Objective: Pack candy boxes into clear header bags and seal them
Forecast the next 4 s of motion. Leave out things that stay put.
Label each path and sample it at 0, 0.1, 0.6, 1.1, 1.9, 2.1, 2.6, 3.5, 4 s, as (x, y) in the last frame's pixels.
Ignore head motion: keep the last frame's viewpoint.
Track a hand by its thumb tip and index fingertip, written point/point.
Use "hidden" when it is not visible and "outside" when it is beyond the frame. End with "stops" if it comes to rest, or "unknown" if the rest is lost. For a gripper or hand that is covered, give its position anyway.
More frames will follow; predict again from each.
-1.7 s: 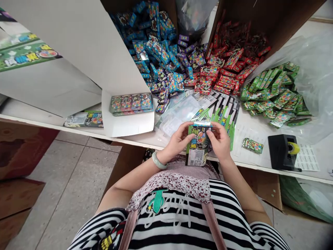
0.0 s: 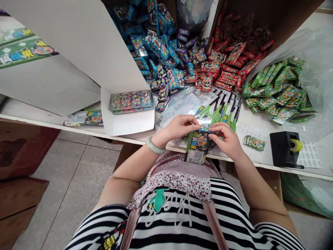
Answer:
clear header bag with green-black card, filled with candy: (198, 145) (197, 145) (203, 145) (199, 147) (201, 144) (201, 144) (203, 146) (199, 146) (127, 95)
left hand: (201, 128)/(198, 130) (201, 128)/(199, 131) (205, 126)/(202, 127) (195, 130)/(196, 125) (196, 129)/(193, 126) (196, 129)/(192, 126) (202, 131)/(199, 130) (200, 143)/(200, 131) (121, 101)/(123, 91)
right hand: (210, 135)/(209, 132) (210, 135)/(209, 132) (206, 131)/(207, 129) (206, 131)/(206, 129) (255, 127)/(253, 125) (254, 128)/(253, 128) (214, 130)/(214, 132) (201, 131)/(203, 130) (198, 126)/(199, 125)

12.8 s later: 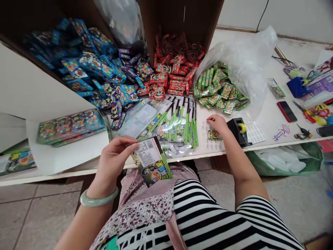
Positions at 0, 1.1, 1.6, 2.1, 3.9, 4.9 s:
clear header bag with green-black card: (152, 161) (142, 167) (141, 168) (140, 169) (144, 164) (146, 130)
right hand: (207, 121)/(207, 121) (131, 143)/(138, 144) unknown

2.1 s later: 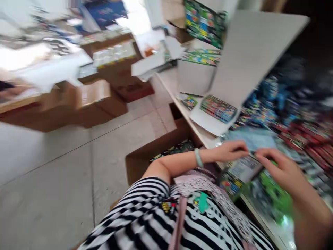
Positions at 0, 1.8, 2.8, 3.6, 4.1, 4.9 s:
clear header bag with green-black card: (241, 176) (242, 174) (249, 150) (265, 161) (268, 163) (262, 168)
green candy box: hidden hidden outside (304, 187) (308, 189) (289, 191)
left hand: (249, 156)/(246, 157) (253, 157)/(251, 154) (240, 144)/(238, 132) (249, 163)/(269, 147) (250, 168)/(275, 148) (245, 171)/(272, 155)
right hand: (257, 157)/(255, 157) (260, 155)/(258, 152) outside (299, 195)/(308, 178) (296, 195)/(312, 176) (278, 195)/(286, 184)

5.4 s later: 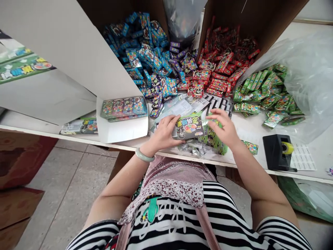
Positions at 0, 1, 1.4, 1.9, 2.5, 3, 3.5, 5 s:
clear header bag with green-black card: (187, 128) (177, 126) (179, 126) (184, 127) (187, 133) (185, 135) (180, 133) (173, 128)
red candy box: hidden (212, 116) (213, 118) (206, 129) (206, 132) (202, 135) hidden hidden
left hand: (184, 141)/(181, 115) (177, 139)/(170, 114) (178, 139)/(173, 115) (180, 141)/(178, 114) (182, 147)/(182, 120) (181, 148)/(181, 122) (179, 152)/(173, 119) (176, 146)/(167, 117)
right hand: (207, 120)/(204, 118) (218, 114)/(221, 111) (214, 123)/(217, 117) (208, 138)/(201, 121) (207, 142)/(202, 127) (201, 145)/(198, 128) (198, 108)/(197, 105) (196, 126)/(190, 107)

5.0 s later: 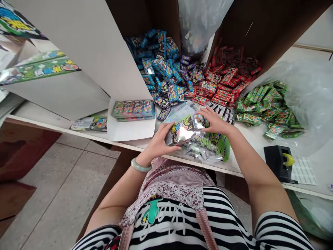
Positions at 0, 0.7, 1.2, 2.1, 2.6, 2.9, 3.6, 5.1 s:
clear header bag with green-black card: (181, 132) (193, 137) (185, 131) (174, 132) (180, 133) (187, 134) (191, 135) (187, 157)
purple candy box: (200, 122) (212, 134) hidden hidden hidden hidden hidden hidden
blue candy box: hidden hidden hidden (207, 100) (216, 124) (222, 126) hidden hidden
left hand: (182, 149)/(176, 122) (187, 152)/(188, 124) (184, 149)/(179, 120) (174, 149)/(167, 120) (180, 148)/(175, 121) (184, 148)/(181, 122) (187, 149)/(183, 124) (185, 136)/(184, 133)
right hand: (201, 132)/(197, 114) (212, 144)/(203, 131) (208, 112)/(204, 106) (203, 98)/(204, 95) (218, 134)/(212, 118) (220, 137)/(215, 117) (206, 140)/(203, 125) (199, 141)/(200, 138)

